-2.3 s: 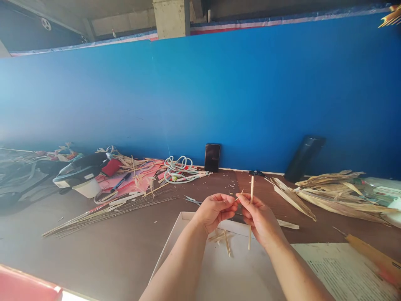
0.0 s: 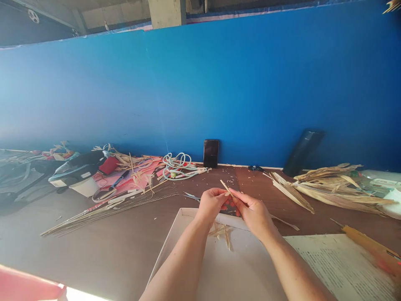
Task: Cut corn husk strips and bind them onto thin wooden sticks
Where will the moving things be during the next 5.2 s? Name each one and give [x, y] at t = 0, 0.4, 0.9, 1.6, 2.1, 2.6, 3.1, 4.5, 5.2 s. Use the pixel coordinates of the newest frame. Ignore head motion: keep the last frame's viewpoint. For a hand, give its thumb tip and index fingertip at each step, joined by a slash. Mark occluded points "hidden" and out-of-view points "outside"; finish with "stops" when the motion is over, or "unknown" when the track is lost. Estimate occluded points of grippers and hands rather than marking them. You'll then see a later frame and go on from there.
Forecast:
thin wooden stick: [233, 197] [232, 197] [231, 196] [228, 195] [235, 189] [237, 195] stops
narrow corn husk strip: [227, 194] [227, 195] [228, 194] [226, 196] [231, 193] [229, 187] [230, 191] [234, 189] [231, 191]
left hand: [232, 193]/[231, 195] [233, 194]/[232, 200] [233, 194]/[232, 200] [226, 198]/[227, 203] [228, 198]/[229, 203] [225, 193]/[228, 196] [230, 190]/[232, 197] [231, 195]/[234, 203] [233, 193]/[233, 199]
right hand: [234, 196]/[229, 189] [235, 198]/[229, 190] [234, 198]/[229, 192] [236, 200]/[227, 191] [244, 199]/[234, 186] [239, 192]/[237, 184] [236, 194]/[230, 188] stops

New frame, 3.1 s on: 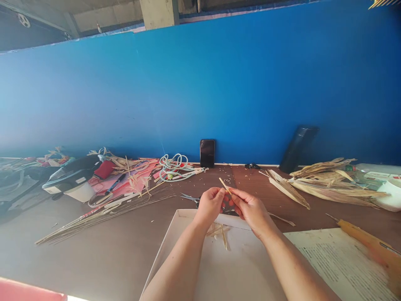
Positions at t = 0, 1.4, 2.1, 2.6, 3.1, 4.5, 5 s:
thin wooden stick: [231, 194] [231, 197] [230, 195] [229, 195] [228, 195] [241, 190] [239, 190]
narrow corn husk strip: [226, 191] [230, 188] [227, 191] [227, 191] [227, 191] [239, 238] [239, 238]
left hand: [226, 190]/[228, 196] [227, 194]/[230, 202] [229, 192]/[229, 198] [225, 195]/[226, 199] [226, 192]/[227, 202] [222, 225]/[217, 224] [220, 226]/[219, 223]
right hand: [231, 193]/[226, 188] [233, 195]/[226, 187] [233, 194]/[227, 189] [230, 196]/[225, 190] [231, 195]/[224, 189] [241, 188]/[238, 181] [239, 189]/[236, 183]

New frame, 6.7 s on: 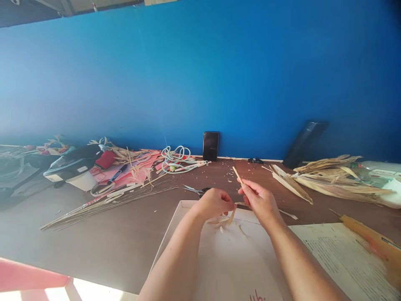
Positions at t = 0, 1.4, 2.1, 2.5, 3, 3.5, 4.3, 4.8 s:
thin wooden stick: [242, 184] [245, 187] [247, 182] [233, 191] [234, 189] [235, 189] [233, 186] [234, 183]
wider corn husk strip: [233, 215] [233, 188] [235, 186] [232, 179] [232, 183] [236, 180] [236, 186] [233, 187]
left hand: [234, 206]/[232, 209] [227, 187]/[230, 186] [230, 187]/[228, 192] [228, 183]/[228, 186] [231, 185]/[231, 188] [230, 187]/[232, 191] [233, 184]/[232, 193] [232, 184]/[231, 193]
right hand: [243, 183]/[239, 179] [239, 187]/[235, 188] [243, 181]/[239, 180] [234, 188]/[230, 180] [235, 188]/[230, 182] [235, 187]/[230, 182] [235, 188]/[229, 187] [239, 186]/[233, 179]

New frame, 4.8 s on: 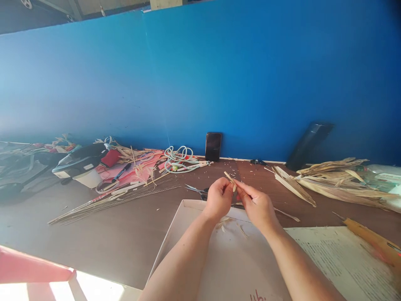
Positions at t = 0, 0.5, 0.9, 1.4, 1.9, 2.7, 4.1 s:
thin wooden stick: [236, 184] [236, 187] [236, 188] [240, 183] [252, 178] [242, 184] [249, 186]
wider corn husk strip: [234, 187] [236, 186] [239, 184] [236, 185] [234, 177] [238, 185] [232, 181]
right hand: [240, 187]/[235, 180] [238, 187]/[233, 185] [237, 187]/[230, 187] [244, 188]/[237, 179] [254, 179]/[250, 172] [244, 186]/[239, 181] [241, 188]/[241, 180]

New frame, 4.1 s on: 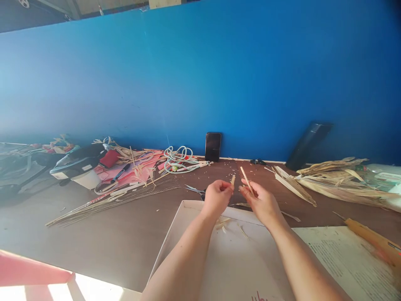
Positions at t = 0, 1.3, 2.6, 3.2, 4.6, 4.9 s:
thin wooden stick: [249, 186] [267, 206] stops
wider corn husk strip: [232, 181] [205, 171] [222, 176] [220, 174] stops
black-handled scissors: [200, 192] hidden [233, 185] [230, 188] stops
left hand: [232, 186]/[231, 189] [207, 175]/[208, 177] [222, 176]/[223, 180] [220, 175]/[220, 178] stops
right hand: [241, 188]/[241, 180] [211, 196]/[208, 192] [232, 190]/[226, 187] [232, 193]/[224, 188] [231, 198]/[223, 192] [230, 198]/[224, 191]

